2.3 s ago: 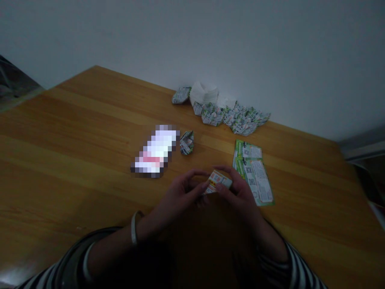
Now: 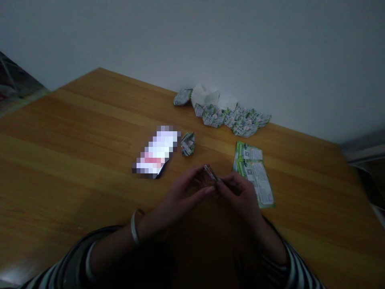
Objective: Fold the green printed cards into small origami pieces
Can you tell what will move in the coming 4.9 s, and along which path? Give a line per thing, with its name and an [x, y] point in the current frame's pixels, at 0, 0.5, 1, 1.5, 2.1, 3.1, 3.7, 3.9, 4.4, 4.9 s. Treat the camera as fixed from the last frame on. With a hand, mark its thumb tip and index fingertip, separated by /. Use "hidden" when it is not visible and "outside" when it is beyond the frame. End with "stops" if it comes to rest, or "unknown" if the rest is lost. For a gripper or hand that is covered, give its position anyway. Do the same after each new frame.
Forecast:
folded green and white printed paper: [212, 175] [210, 181] [208, 183] [207, 186] [210, 186] [212, 180] [210, 181] stops
left hand: [210, 186]/[210, 168] [206, 184]/[217, 180] [206, 186]/[215, 177] [201, 190]/[208, 183] [204, 180]/[205, 177] [209, 183]/[212, 170] [209, 186]/[212, 172] [206, 180]/[212, 172] [200, 174]/[208, 170] [208, 188]/[209, 174]
right hand: [217, 184]/[217, 183] [207, 193]/[208, 167] [205, 195]/[203, 172] [205, 194]/[208, 174] [220, 182]/[215, 165] [216, 196]/[213, 166] [216, 184]/[212, 174] [219, 182]/[215, 174] [225, 181]/[217, 181] [216, 189]/[214, 179]

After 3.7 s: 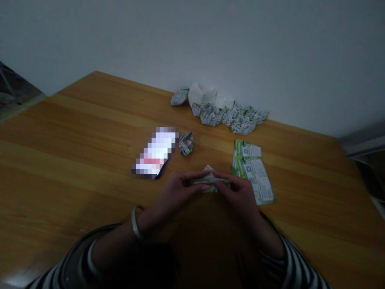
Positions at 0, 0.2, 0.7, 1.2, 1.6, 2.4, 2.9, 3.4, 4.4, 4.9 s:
folded green and white printed paper: [209, 180] [209, 179] [210, 178] [209, 177] [213, 174] [211, 184] [212, 186] [211, 189] [206, 189] [207, 191]
left hand: [208, 185]/[211, 171] [206, 179]/[211, 171] [199, 173]/[207, 168] [208, 186]/[208, 173] [202, 177]/[211, 168] [207, 189]/[212, 182] [197, 190]/[207, 185] [202, 190]/[211, 192] [202, 187]/[212, 181] [207, 179]/[210, 184]
right hand: [215, 183]/[212, 173] [218, 180]/[214, 173] [225, 179]/[217, 179] [216, 187]/[213, 177] [222, 181]/[219, 172] [219, 183]/[213, 183] [216, 187]/[212, 186] [221, 182]/[215, 187] [215, 192]/[208, 176] [218, 190]/[208, 192]

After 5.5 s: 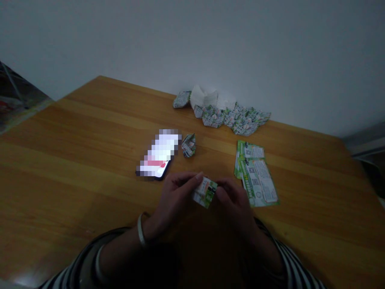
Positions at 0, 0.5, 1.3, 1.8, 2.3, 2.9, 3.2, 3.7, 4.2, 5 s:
folded green and white printed paper: [205, 192] [212, 185] [217, 187] [216, 193] [214, 196] [218, 199] [215, 191] [209, 194] [210, 183] [215, 186]
left hand: [205, 177]/[207, 182] [209, 179]/[212, 185] [210, 185]/[219, 181] [207, 194]/[214, 173] [209, 195]/[218, 179] [213, 200]/[223, 179] [210, 192]/[213, 189] [205, 190]/[207, 194] [207, 185]/[212, 176] [209, 190]/[213, 180]
right hand: [215, 189]/[213, 190] [217, 184]/[220, 199] [214, 191]/[215, 190] [225, 193]/[213, 188] [215, 185]/[217, 180] [216, 186]/[221, 175] [214, 192]/[216, 176] [209, 193]/[208, 199] [217, 190]/[211, 176] [221, 191]/[217, 180]

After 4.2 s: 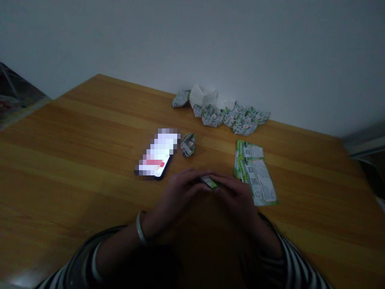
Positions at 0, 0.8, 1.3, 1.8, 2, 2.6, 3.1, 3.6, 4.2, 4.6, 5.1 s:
folded green and white printed paper: [209, 182] [214, 185] [215, 184] [213, 186] [214, 186] [211, 192] [212, 197] [223, 187] [203, 193] [212, 184] [214, 182]
left hand: [207, 184]/[211, 176] [209, 190]/[212, 180] [210, 186]/[211, 186] [206, 184]/[209, 176] [207, 187]/[207, 171] [210, 187]/[211, 189] [212, 189]/[211, 194] [208, 186]/[210, 173] [203, 175]/[205, 169] [210, 186]/[209, 188] [212, 186]/[209, 187]
right hand: [216, 189]/[210, 176] [220, 190]/[217, 180] [221, 188]/[220, 188] [220, 182]/[226, 192] [221, 182]/[227, 177] [212, 188]/[216, 175] [210, 190]/[211, 173] [222, 184]/[222, 171] [211, 199]/[204, 191] [220, 186]/[220, 187] [221, 183]/[224, 190]

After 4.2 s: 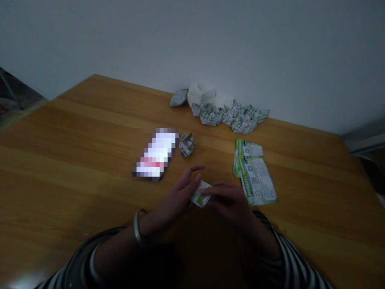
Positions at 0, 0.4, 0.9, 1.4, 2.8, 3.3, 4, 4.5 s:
folded green and white printed paper: [202, 193] [211, 184] [213, 182] [213, 183] [218, 188] [217, 185] [210, 187] [208, 188]
left hand: [202, 175]/[204, 169] [209, 186]/[207, 188] [211, 186]/[208, 187] [211, 183]/[201, 182] [208, 200]/[216, 177] [214, 196]/[225, 183] [209, 183]/[211, 179] [206, 185]/[210, 187]
right hand: [210, 199]/[202, 192] [219, 185]/[219, 187] [220, 182]/[223, 189] [218, 180]/[226, 182] [214, 194]/[210, 173] [214, 188]/[212, 169] [218, 187]/[212, 186] [210, 187]/[206, 191]

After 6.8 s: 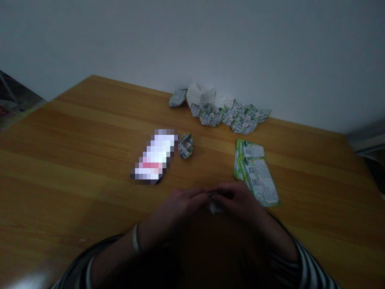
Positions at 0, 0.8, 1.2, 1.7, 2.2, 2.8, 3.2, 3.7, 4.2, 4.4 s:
folded green and white printed paper: [215, 202] [209, 200] [211, 199] [210, 191] [210, 192] [211, 199] [213, 202] [209, 194] [213, 196] [213, 194]
left hand: [203, 207]/[213, 207] [198, 198]/[199, 205] [197, 197]/[198, 204] [195, 192]/[204, 184] [199, 190]/[205, 190] [198, 197]/[208, 199] [201, 200]/[211, 202] [198, 192]/[206, 194] [203, 192]/[206, 192] [204, 192]/[207, 194]
right hand: [212, 196]/[205, 196] [217, 200]/[213, 203] [219, 203]/[208, 199] [218, 199]/[206, 186] [211, 196]/[207, 190] [221, 201]/[212, 201] [228, 203]/[220, 208] [216, 204]/[210, 198] [209, 203]/[207, 199] [211, 198]/[209, 202]

